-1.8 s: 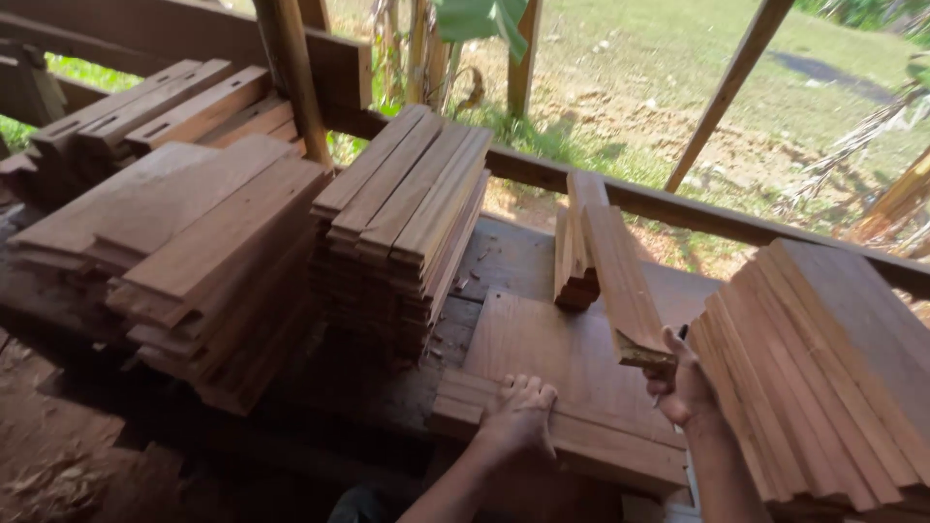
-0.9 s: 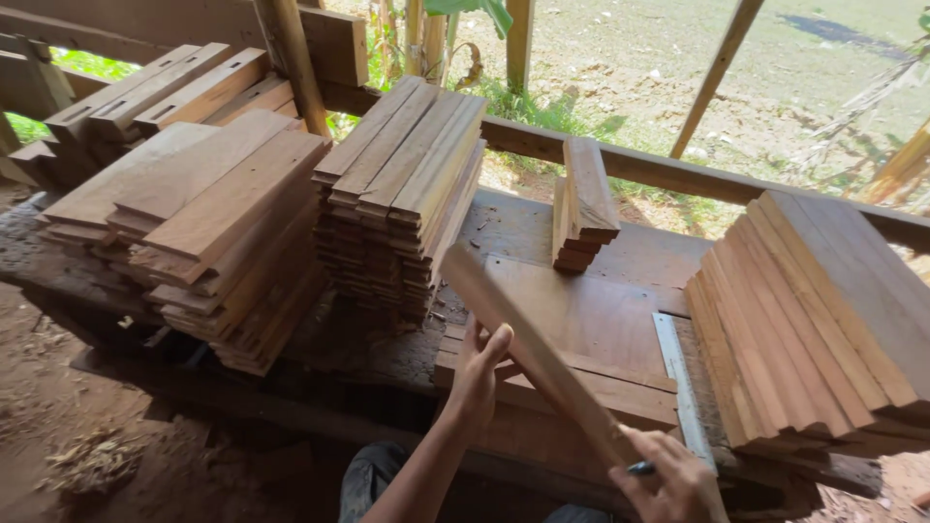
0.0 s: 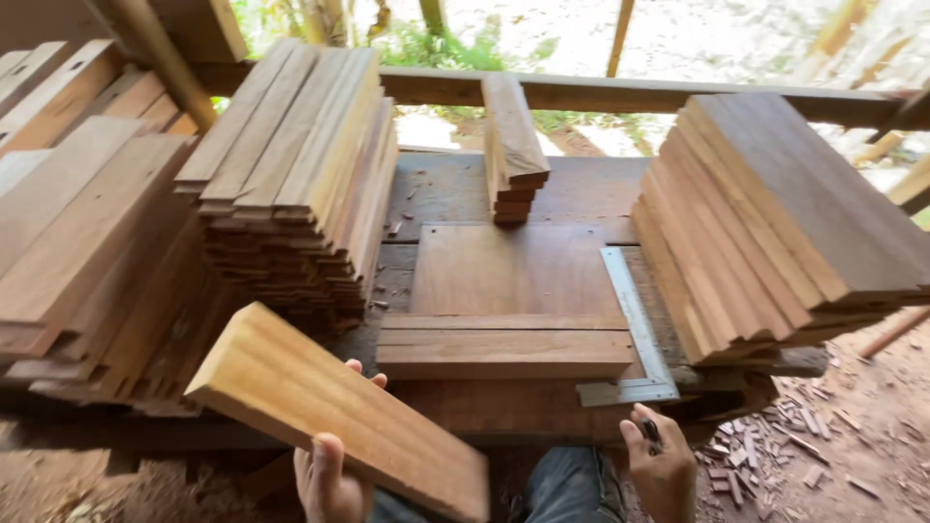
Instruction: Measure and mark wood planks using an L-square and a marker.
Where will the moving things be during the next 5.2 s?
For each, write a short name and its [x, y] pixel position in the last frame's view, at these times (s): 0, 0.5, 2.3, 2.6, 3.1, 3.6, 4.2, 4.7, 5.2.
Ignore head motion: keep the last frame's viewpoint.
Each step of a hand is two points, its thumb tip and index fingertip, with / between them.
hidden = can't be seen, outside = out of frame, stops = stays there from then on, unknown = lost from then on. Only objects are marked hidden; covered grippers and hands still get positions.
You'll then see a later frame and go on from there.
reddish wood plank with a chipped end: [341, 411] [455, 419] [482, 441] [495, 440] [524, 426] [512, 404] [526, 384] [520, 379] [513, 382]
marker pen with black end: [650, 431] hidden [639, 512] [665, 461] [699, 450] [676, 413] [675, 395] [685, 402] [696, 409]
left hand: [325, 436]/[309, 365] [502, 440]/[522, 388] [374, 419]/[406, 387] [409, 431]/[413, 405] [418, 425]/[421, 407] [412, 430]/[410, 416] [411, 397]/[378, 370] [411, 391]/[385, 365] [411, 401]/[378, 384]
right hand: [628, 429]/[640, 411] [596, 436]/[599, 395] [593, 493]/[594, 461] [629, 470]/[635, 426] [661, 441]/[659, 410] [653, 402]/[642, 388] [655, 375]/[639, 387] unknown

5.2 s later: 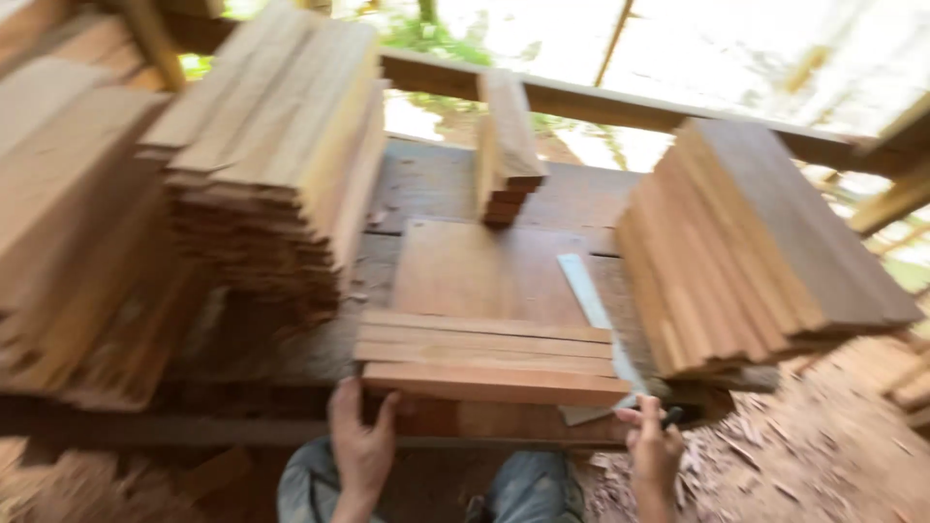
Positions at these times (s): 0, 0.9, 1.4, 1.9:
reddish wood plank with a chipped end: [497, 384] [499, 388] [496, 406] [498, 393]
metal L-square: [599, 320] [625, 347] [635, 372] [645, 395]
marker pen with black end: [668, 418] [687, 426] [711, 457] [733, 485]
left hand: [394, 399]/[360, 379] [476, 398]/[475, 371] [466, 407]/[469, 390] [480, 405]/[481, 377]
right hand: [648, 397]/[630, 401] [665, 420]/[651, 426] unknown

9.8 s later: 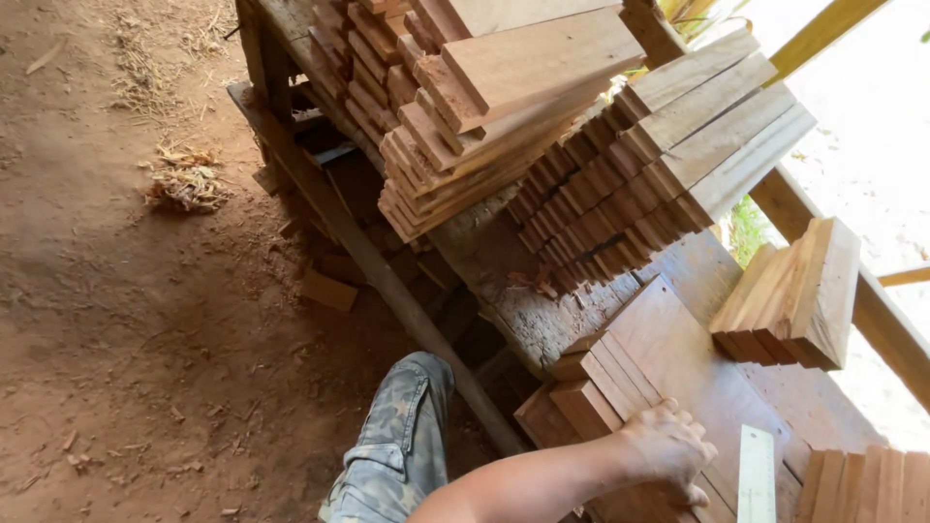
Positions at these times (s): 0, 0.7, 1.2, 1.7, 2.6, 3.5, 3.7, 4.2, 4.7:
reddish wood plank with a chipped end: [599, 429] [594, 422] [596, 428] [653, 506] outside outside outside outside outside
left hand: [704, 507]/[685, 462] [671, 508]/[695, 464] [659, 519]/[669, 475] outside/[703, 473] outside outside outside outside outside

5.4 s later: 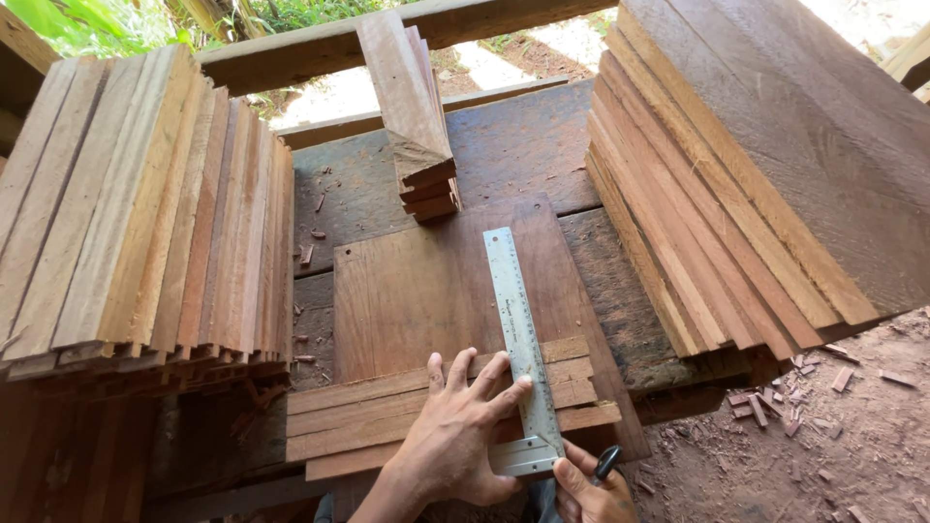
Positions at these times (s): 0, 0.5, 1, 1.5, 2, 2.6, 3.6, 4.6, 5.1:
reddish wood plank with a chipped end: [462, 442] [462, 444] [459, 452] [449, 460] [456, 467] [459, 473] [447, 471] [459, 464] [461, 456]
metal L-square: [523, 344] [523, 345] [523, 356] [523, 362] [525, 364] [530, 364] [525, 362] [529, 364] [528, 354]
marker pen with black end: [604, 465] [604, 469] [682, 434] [588, 382] [589, 387] [578, 383] [603, 463] [594, 463] [589, 444]
left hand: [507, 487]/[527, 380] [504, 486]/[527, 382] [508, 492]/[532, 384] [510, 493]/[529, 388] [507, 494]/[532, 392] [500, 490]/[534, 401] [502, 492]/[529, 393] [500, 492]/[537, 399] [511, 493]/[533, 388]
right hand: [562, 469]/[550, 442] [563, 468]/[552, 441] [688, 425]/[629, 400] [569, 380]/[561, 362] [572, 389]/[574, 386] [566, 380]/[566, 382] [580, 453]/[572, 441] [581, 472]/[604, 496] [556, 452]/[543, 441]

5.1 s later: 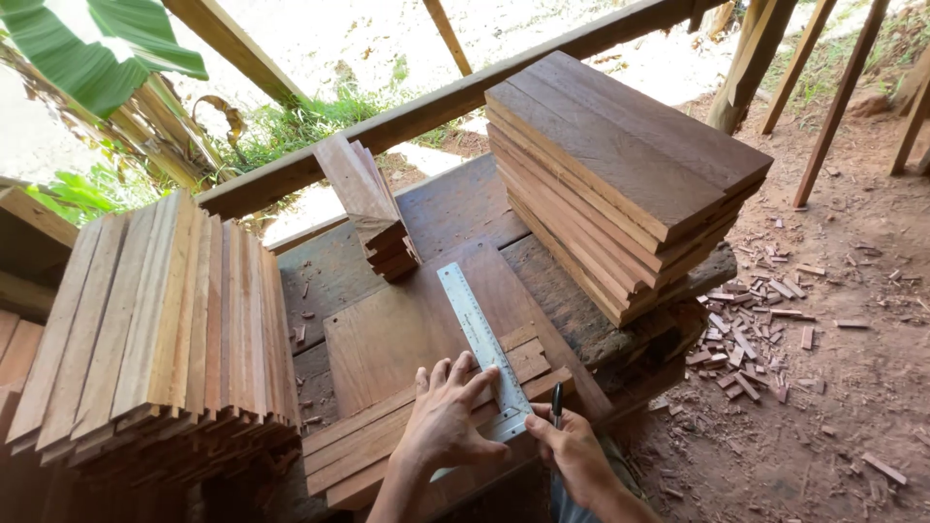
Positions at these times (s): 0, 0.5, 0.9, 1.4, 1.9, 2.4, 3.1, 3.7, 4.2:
marker pen with black end: [557, 407] [573, 405] [579, 404] [578, 407] [621, 416] [623, 374] [609, 388] [586, 405] [578, 365]
left hand: [497, 457]/[496, 369] [517, 454]/[510, 361] [522, 449]/[514, 358] [521, 449]/[516, 359] [525, 440]/[514, 357] [511, 437]/[508, 356] stops
right hand: [531, 421]/[520, 416] [545, 420]/[533, 411] [551, 418]/[540, 412] [550, 418]/[537, 412] [599, 408]/[584, 406] [607, 365]/[591, 358] [579, 388]/[574, 382] [563, 397]/[554, 394] [553, 359]/[546, 351]

